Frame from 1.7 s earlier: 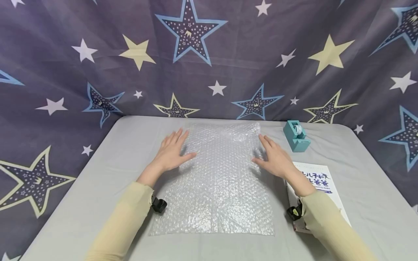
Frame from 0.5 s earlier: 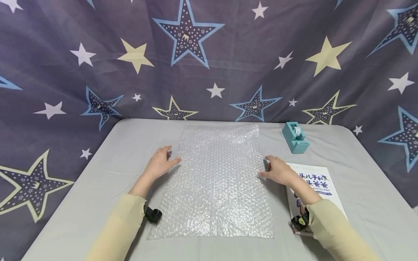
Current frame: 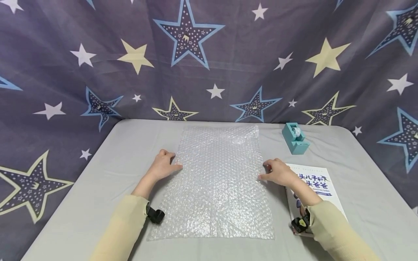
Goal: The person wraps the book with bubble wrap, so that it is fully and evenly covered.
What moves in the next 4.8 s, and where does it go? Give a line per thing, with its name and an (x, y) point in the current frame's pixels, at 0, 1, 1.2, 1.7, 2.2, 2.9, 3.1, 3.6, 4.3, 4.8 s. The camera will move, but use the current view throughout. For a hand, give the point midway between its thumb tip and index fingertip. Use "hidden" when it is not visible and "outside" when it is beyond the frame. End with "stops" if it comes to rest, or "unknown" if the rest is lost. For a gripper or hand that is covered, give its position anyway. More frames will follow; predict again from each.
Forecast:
left hand: (174, 159) (174, 160) (174, 160) (171, 160) (170, 160) (170, 163) (169, 164) (167, 167) (166, 171) (166, 174)

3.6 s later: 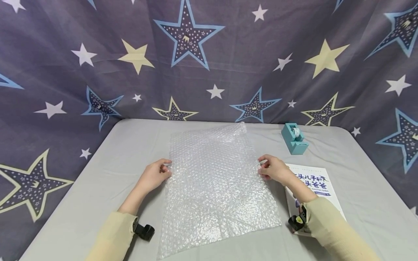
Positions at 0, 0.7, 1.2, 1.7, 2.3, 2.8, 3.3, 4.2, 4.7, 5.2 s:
left hand: (167, 166) (165, 170) (166, 173) (167, 178) (166, 183) (166, 187) (166, 189) (166, 192) (168, 190) (189, 187)
right hand: (253, 165) (253, 164) (253, 165) (252, 163) (250, 159) (248, 157) (247, 155) (246, 156) (249, 156) (261, 159)

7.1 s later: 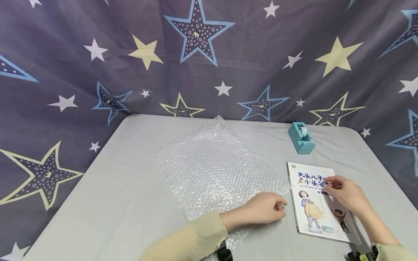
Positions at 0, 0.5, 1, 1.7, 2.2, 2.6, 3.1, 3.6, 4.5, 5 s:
white illustrated children's book: (319, 199) (319, 199) (319, 199) (320, 199) (322, 199) (322, 196) (315, 190) (304, 187) (273, 178) (259, 172)
left hand: (280, 208) (292, 211) (293, 214) (294, 213) (297, 208) (294, 202) (288, 196) (274, 191) (246, 178) (231, 172)
right hand: (319, 185) (330, 190) (335, 193) (335, 195) (336, 196) (333, 197) (324, 187) (314, 181) (288, 173) (274, 171)

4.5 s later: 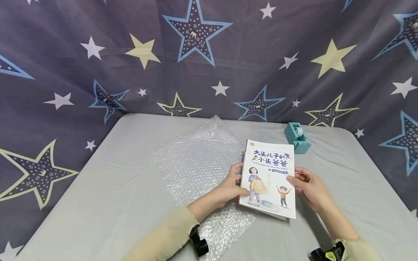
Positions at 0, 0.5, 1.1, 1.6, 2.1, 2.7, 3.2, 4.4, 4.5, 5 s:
white illustrated children's book: (268, 177) (254, 171) (241, 162) (228, 160) (219, 160) (211, 160) (209, 162) stops
left hand: (243, 178) (228, 171) (215, 165) (203, 164) (195, 164) (188, 163) (186, 165) (184, 164) (184, 163) (188, 149)
right hand: (283, 173) (270, 170) (257, 163) (246, 160) (237, 160) (226, 159) (224, 161) (224, 163) (224, 163) (225, 156)

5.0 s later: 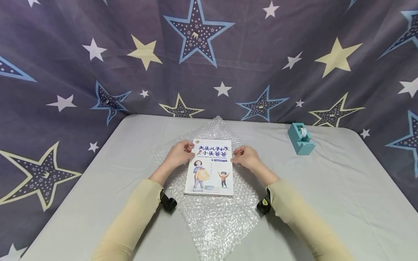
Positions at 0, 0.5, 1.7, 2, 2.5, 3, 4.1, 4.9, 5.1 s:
left hand: (190, 150) (192, 137) (191, 135) (191, 134) (189, 131) (191, 131) (192, 142) (192, 146) (198, 146)
right hand: (228, 157) (226, 143) (227, 135) (226, 134) (223, 130) (219, 133) (219, 144) (220, 150) (219, 150)

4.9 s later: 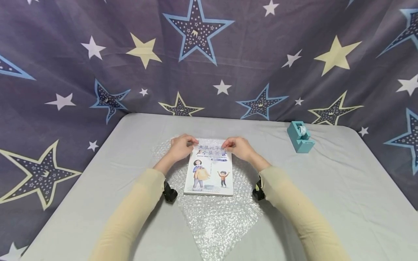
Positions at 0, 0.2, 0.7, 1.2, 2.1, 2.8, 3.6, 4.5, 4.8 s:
left hand: (192, 145) (197, 145) (206, 149) stops
right hand: (220, 148) (219, 149) (218, 151) (218, 151) (220, 167) (224, 197) (226, 221) (227, 230) (226, 228)

